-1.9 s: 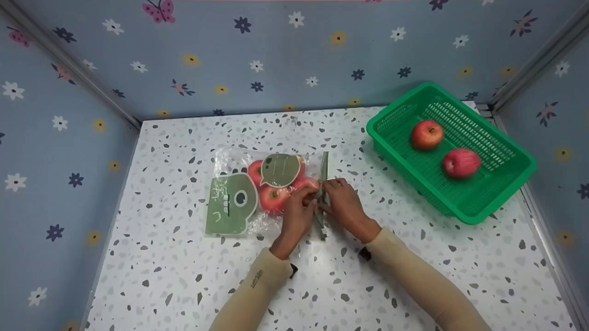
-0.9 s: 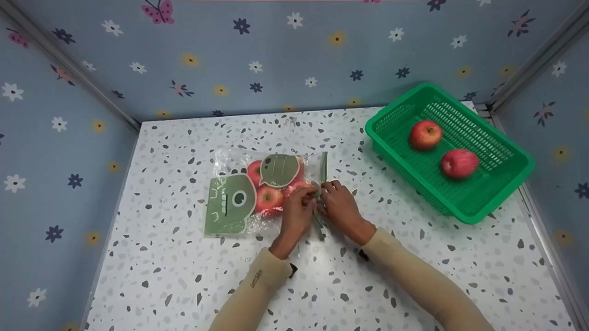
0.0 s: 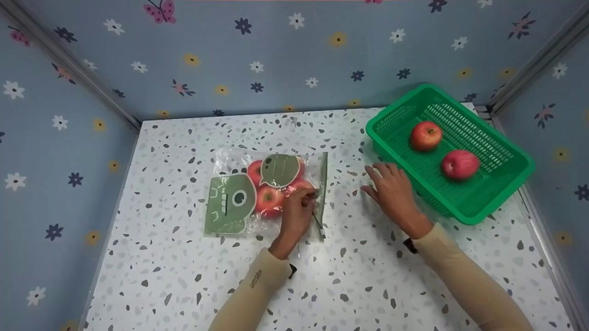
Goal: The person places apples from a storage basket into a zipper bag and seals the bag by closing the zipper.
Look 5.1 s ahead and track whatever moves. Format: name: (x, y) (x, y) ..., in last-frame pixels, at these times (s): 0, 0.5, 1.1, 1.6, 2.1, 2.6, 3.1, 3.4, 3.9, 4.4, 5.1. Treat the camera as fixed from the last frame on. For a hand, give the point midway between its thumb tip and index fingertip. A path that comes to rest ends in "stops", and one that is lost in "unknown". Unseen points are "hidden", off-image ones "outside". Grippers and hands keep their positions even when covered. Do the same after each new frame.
right hand: (357, 173) (386, 164) (428, 159) (446, 162) (453, 163) (453, 161) (457, 164) (459, 165) (462, 165) (459, 163) (447, 156)

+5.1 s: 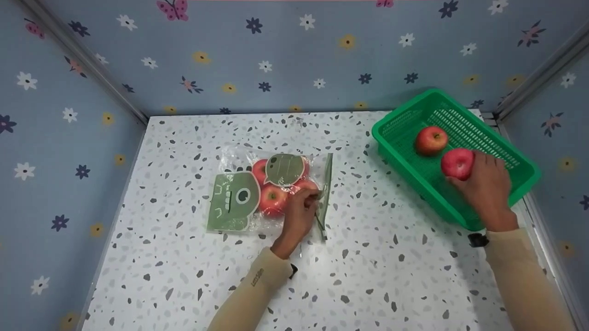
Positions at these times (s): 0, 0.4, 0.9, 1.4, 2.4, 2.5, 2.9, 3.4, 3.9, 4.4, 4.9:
pinkish-red apple: (458, 164) (447, 160) (428, 160) (411, 163) (358, 186) (354, 187) (344, 193) (337, 193) (333, 193) (327, 195) (327, 196)
right hand: (453, 161) (441, 158) (422, 159) (406, 161) (352, 184) (347, 186) (338, 190) (331, 190) (328, 190) (322, 192) (323, 193)

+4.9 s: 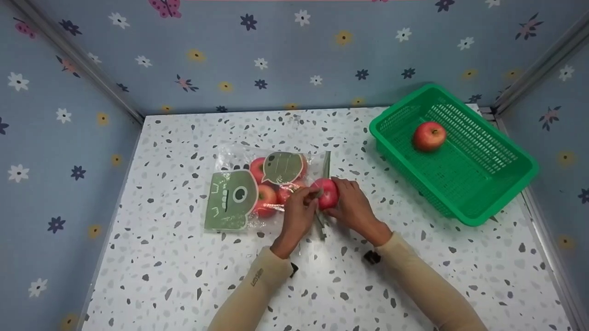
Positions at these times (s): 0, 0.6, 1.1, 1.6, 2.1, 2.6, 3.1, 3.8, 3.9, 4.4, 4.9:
pinkish-red apple: (325, 193) (322, 193) (315, 193) (310, 193) (308, 191) stops
right hand: (321, 190) (320, 190) (316, 189) (314, 191) (314, 192) (316, 191) (340, 180) (375, 163) (382, 160) (410, 145) (427, 136)

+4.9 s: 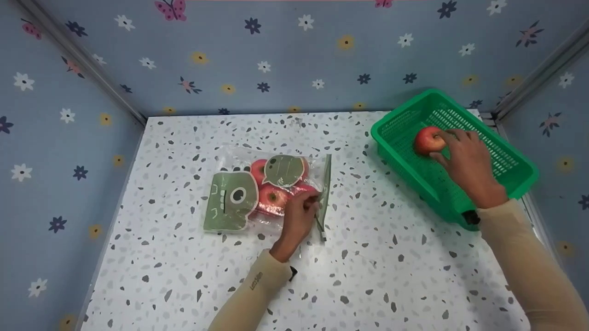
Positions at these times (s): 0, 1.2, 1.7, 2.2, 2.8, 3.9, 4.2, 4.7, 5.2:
red and yellow apple: (430, 141) (429, 141) (428, 141) (429, 142) (432, 144) (427, 135) (423, 134) (404, 143) (380, 160)
right hand: (428, 141) (427, 138) (422, 137) (420, 140) (423, 140) (420, 134) (415, 133) (398, 141) (371, 158)

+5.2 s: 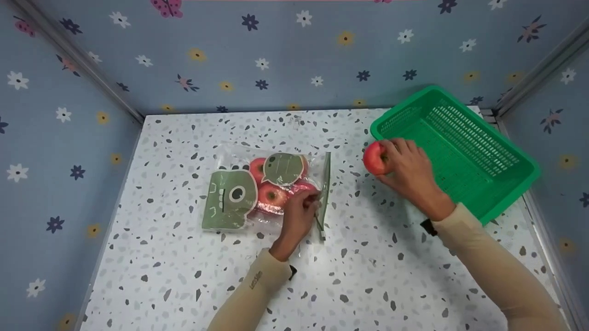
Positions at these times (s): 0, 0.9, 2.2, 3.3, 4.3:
red and yellow apple: (379, 158) (341, 182) (323, 178) (318, 176) (311, 175)
right hand: (371, 156) (333, 179) (318, 176) stops

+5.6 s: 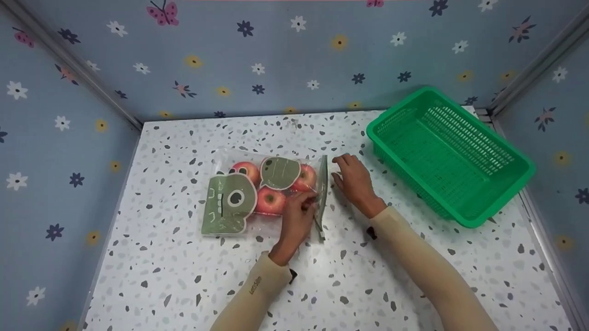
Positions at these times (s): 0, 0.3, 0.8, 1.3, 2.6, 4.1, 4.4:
clear zipper bag with green cartoon print: (265, 194) (265, 194) (265, 194) (264, 195) (265, 194) (282, 185) (284, 183)
pinkish-red apple: (300, 202) (300, 202) (300, 202) (300, 202) (300, 202) (303, 192) (302, 186)
red and yellow apple: (304, 177) (304, 177) (304, 177) (304, 177) (304, 177) (321, 172) (323, 172)
left hand: (310, 196) (310, 197) (311, 197) (313, 204) (313, 229) (305, 212) (295, 202)
right hand: (325, 163) (324, 154) (318, 153) (318, 153) (319, 154) (342, 148) (347, 149)

